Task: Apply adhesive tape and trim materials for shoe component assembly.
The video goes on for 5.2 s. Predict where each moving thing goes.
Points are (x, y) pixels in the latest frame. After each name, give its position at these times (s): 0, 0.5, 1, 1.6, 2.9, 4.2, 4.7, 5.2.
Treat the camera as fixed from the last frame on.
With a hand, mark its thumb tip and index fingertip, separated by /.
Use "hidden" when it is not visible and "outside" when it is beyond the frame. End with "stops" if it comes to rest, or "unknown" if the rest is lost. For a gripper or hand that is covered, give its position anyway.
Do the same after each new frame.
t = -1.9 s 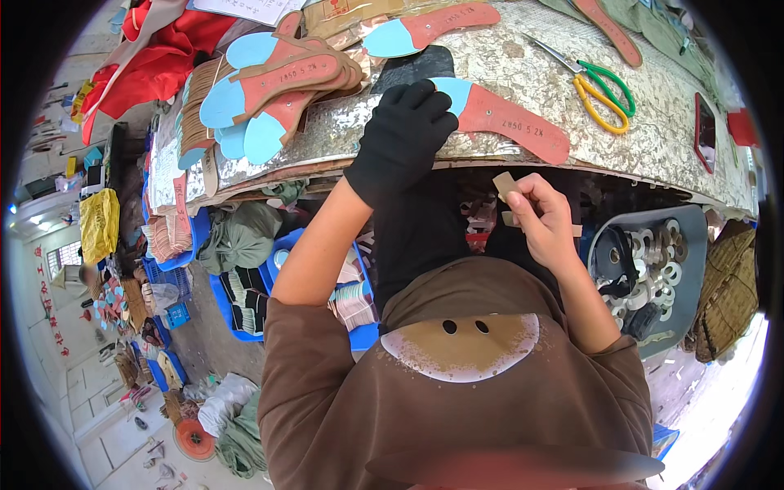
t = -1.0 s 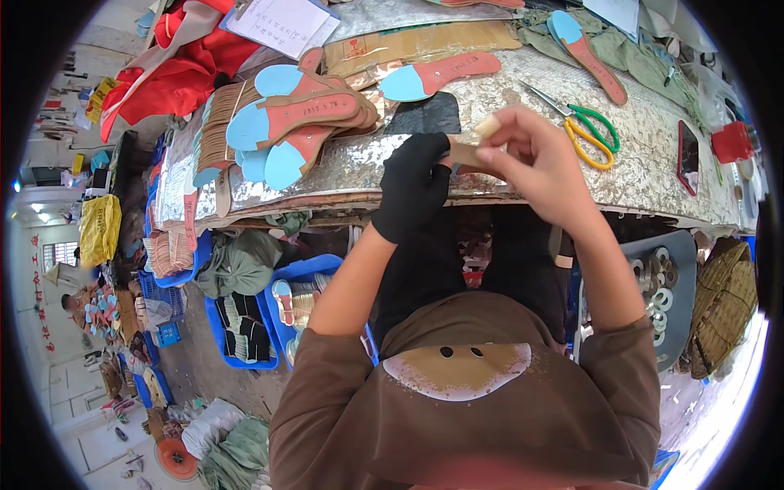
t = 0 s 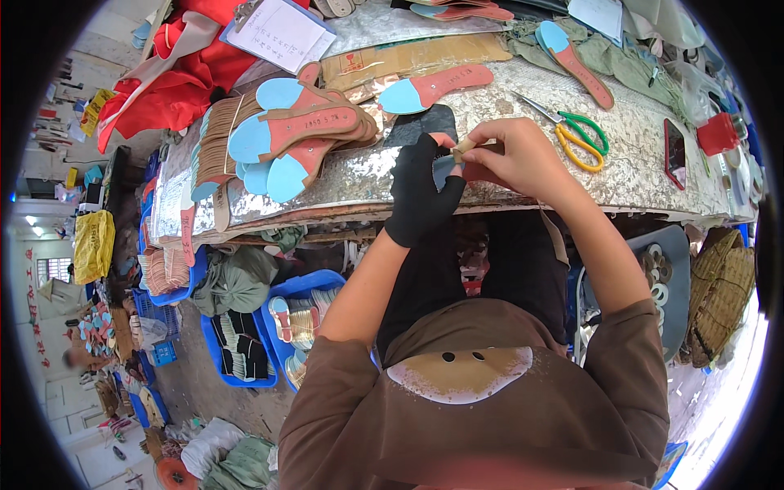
pink insole with blue toe: (480, 171) (494, 183) (505, 182) (492, 173) (472, 227) (462, 228) (437, 242) (456, 219)
tan tape strip: (551, 233) (546, 208) (540, 237) (540, 224) (506, 212) (566, 241) (495, 235) (512, 242)
left hand: (452, 164)/(450, 143) (454, 170)/(450, 166) (476, 180)/(473, 176) (467, 161)/(466, 160) (468, 234)/(463, 219) (486, 213)/(485, 210) (479, 235)/(477, 225) (483, 227)/(501, 235)
right hand: (474, 157)/(472, 147) (494, 165)/(504, 163) (503, 163)/(514, 162) (485, 152)/(496, 148) (528, 201)/(532, 202) (490, 241)/(493, 233) (504, 235)/(499, 228) (521, 242)/(515, 231)

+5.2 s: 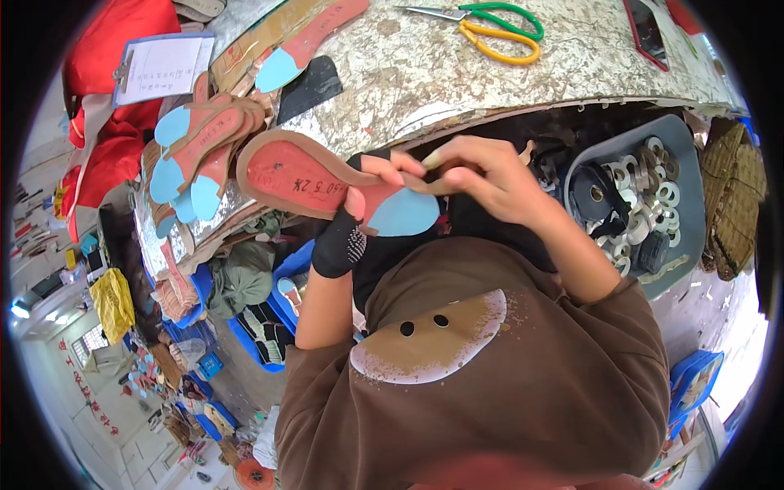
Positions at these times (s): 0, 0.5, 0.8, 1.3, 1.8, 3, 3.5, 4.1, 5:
pink insole with blue toe: (333, 186) (372, 153) (304, 177) (277, 196) (383, 248) (332, 204) (210, 139) (202, 146) (202, 146)
tan tape strip: (423, 185) (460, 206) (428, 200) (370, 196) (391, 182) hidden hidden hidden hidden
green and yellow scissors: (484, 24) (484, 24) (465, 25) (413, 243) (427, 226) (482, 36) stops
roll of tan tape: hidden hidden hidden hidden hidden hidden hidden (651, 202) (583, 152)
left hand: (352, 191)/(405, 181) (379, 157)/(407, 170) (315, 173)/(349, 174) (305, 185)/(306, 177) (368, 210)/(364, 192) (359, 202)/(345, 190) (230, 148)/(215, 145) (273, 168)/(252, 134) (573, 199)/(572, 156)
right hand: (442, 178)/(436, 165) (516, 80)/(512, 60) (504, 32)/(479, 11) (407, 281)/(400, 225) (411, 252)/(413, 209) (393, 208)/(414, 204) (407, 196)/(408, 186) (650, 209)/(652, 207) (589, 173)/(594, 173)

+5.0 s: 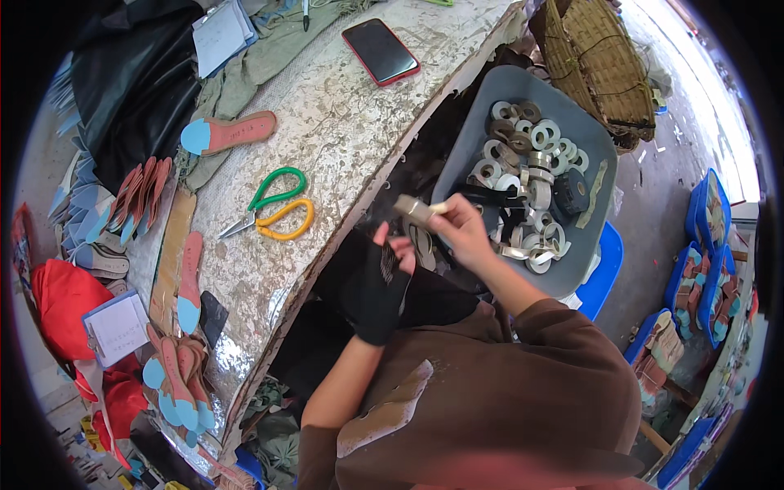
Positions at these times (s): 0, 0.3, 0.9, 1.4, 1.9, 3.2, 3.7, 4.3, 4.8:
roll of tan tape: (414, 209) (363, 255) (324, 285) (333, 303) (312, 298) (289, 348) (351, 279) (368, 177) (495, 17)
left hand: (421, 264)/(402, 227) (398, 253)/(359, 230) (377, 266)/(336, 241) (354, 288)/(348, 244) (339, 291)/(325, 262) (301, 354)/(277, 330) (372, 292)/(365, 264) (393, 222)/(413, 208) (408, 262)/(418, 274)
right hand: (431, 220)/(437, 215) (404, 241)/(413, 240) (376, 245)/(384, 246) (446, 194)/(444, 202) (430, 236)/(435, 220) (474, 52)/(481, 36) (414, 258)/(398, 225) (409, 177)/(392, 169) (515, 19)/(507, 20)

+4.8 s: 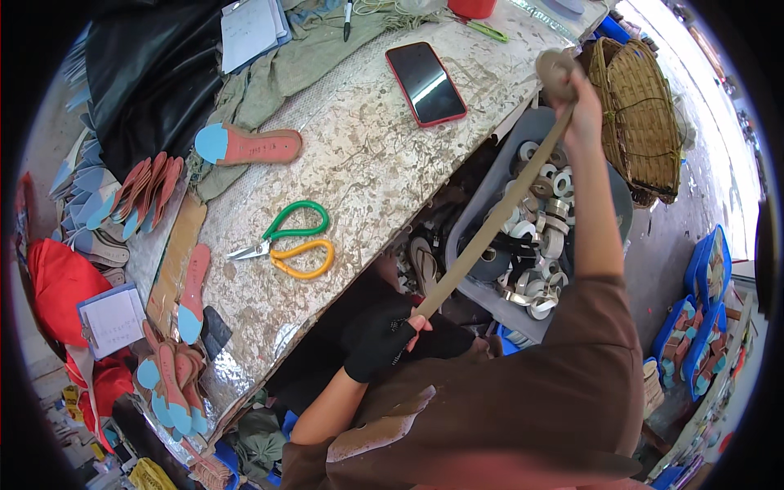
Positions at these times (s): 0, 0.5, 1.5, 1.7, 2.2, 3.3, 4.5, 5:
green and yellow scissors: (284, 244) (284, 244) (284, 244) (284, 244) (297, 271) (337, 396) (334, 406) (337, 403)
roll of tan tape: (557, 73) (521, 9) (524, 32) hidden hidden hidden hidden hidden
left hand: (421, 317)/(428, 327) (447, 273)/(448, 293) (239, 422)/(255, 429) (267, 382)/(284, 378) (291, 393)/(272, 380) (302, 388)/(290, 386) (309, 386)/(312, 382) (304, 389)/(307, 387)
right hand: (570, 70)/(561, 68) (536, 8)/(559, 11) (493, 310)/(505, 303) (355, 277)/(350, 265) (333, 268)/(297, 248) (355, 419)/(345, 366) (350, 418)/(345, 366) (358, 417)/(357, 374)

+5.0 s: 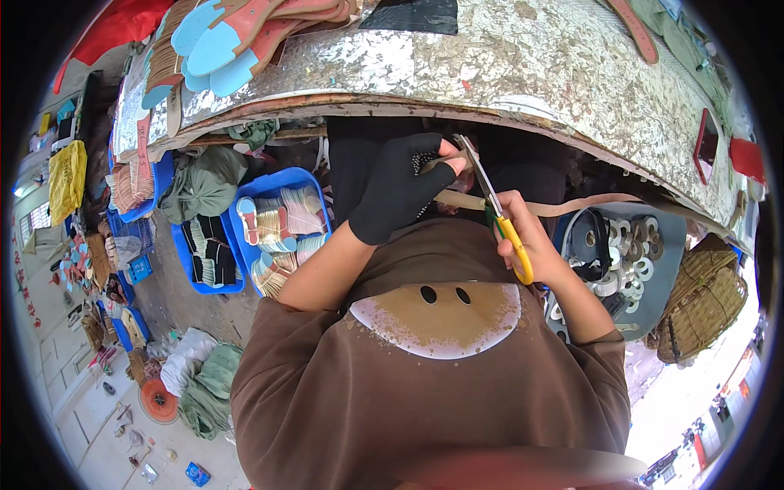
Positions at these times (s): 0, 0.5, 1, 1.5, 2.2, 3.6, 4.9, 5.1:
pink insole with blue toe: outside outside outside outside outside (488, 71) (516, 91) (519, 94)
green and yellow scissors: (500, 217) (581, 144) hidden hidden (605, 78) stops
left hand: (460, 164)/(460, 165) (433, 156)/(432, 143) (345, 139)/(339, 133) (331, 138)/(327, 130) outside (456, 45)/(458, 16) (493, 71)/(508, 72) (497, 79)/(518, 78)
right hand: (498, 252)/(489, 207) (588, 157)/(604, 115) (389, 128)/(378, 117) (357, 113)/(365, 112) (515, 153)/(508, 145) (473, 38)/(474, 25) (549, 89)/(554, 86) (569, 106)/(580, 106)

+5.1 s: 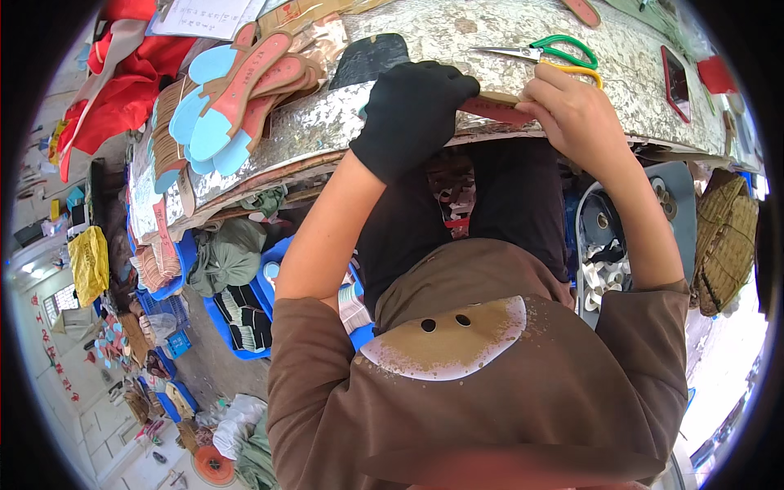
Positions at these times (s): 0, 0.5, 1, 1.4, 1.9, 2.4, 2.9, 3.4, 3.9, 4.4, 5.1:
pink insole with blue toe: (480, 109) (519, 122) (413, 198) (403, 196) (425, 184) (434, 181) (409, 193) (416, 170) (289, 249) (254, 279) (229, 295)
left hand: (458, 102)/(476, 95) (498, 128)/(486, 116) (415, 191)/(415, 175) (390, 162)/(406, 141) (435, 151)/(440, 153) (462, 185)/(462, 174) (446, 182)/(427, 165) (403, 197)/(441, 194) (264, 266)/(307, 260) (236, 299)/(273, 277) (207, 322)/(249, 282)
right hand: (529, 103)/(538, 99) (531, 116)/(540, 106) (513, 151)/(511, 143) (432, 176)/(442, 164) (458, 191)/(470, 183) (480, 187)/(479, 173) (466, 182)/(471, 176) (570, 187)/(586, 176) (664, 199)/(674, 215) (681, 153)/(691, 149) (718, 138)/(719, 144)

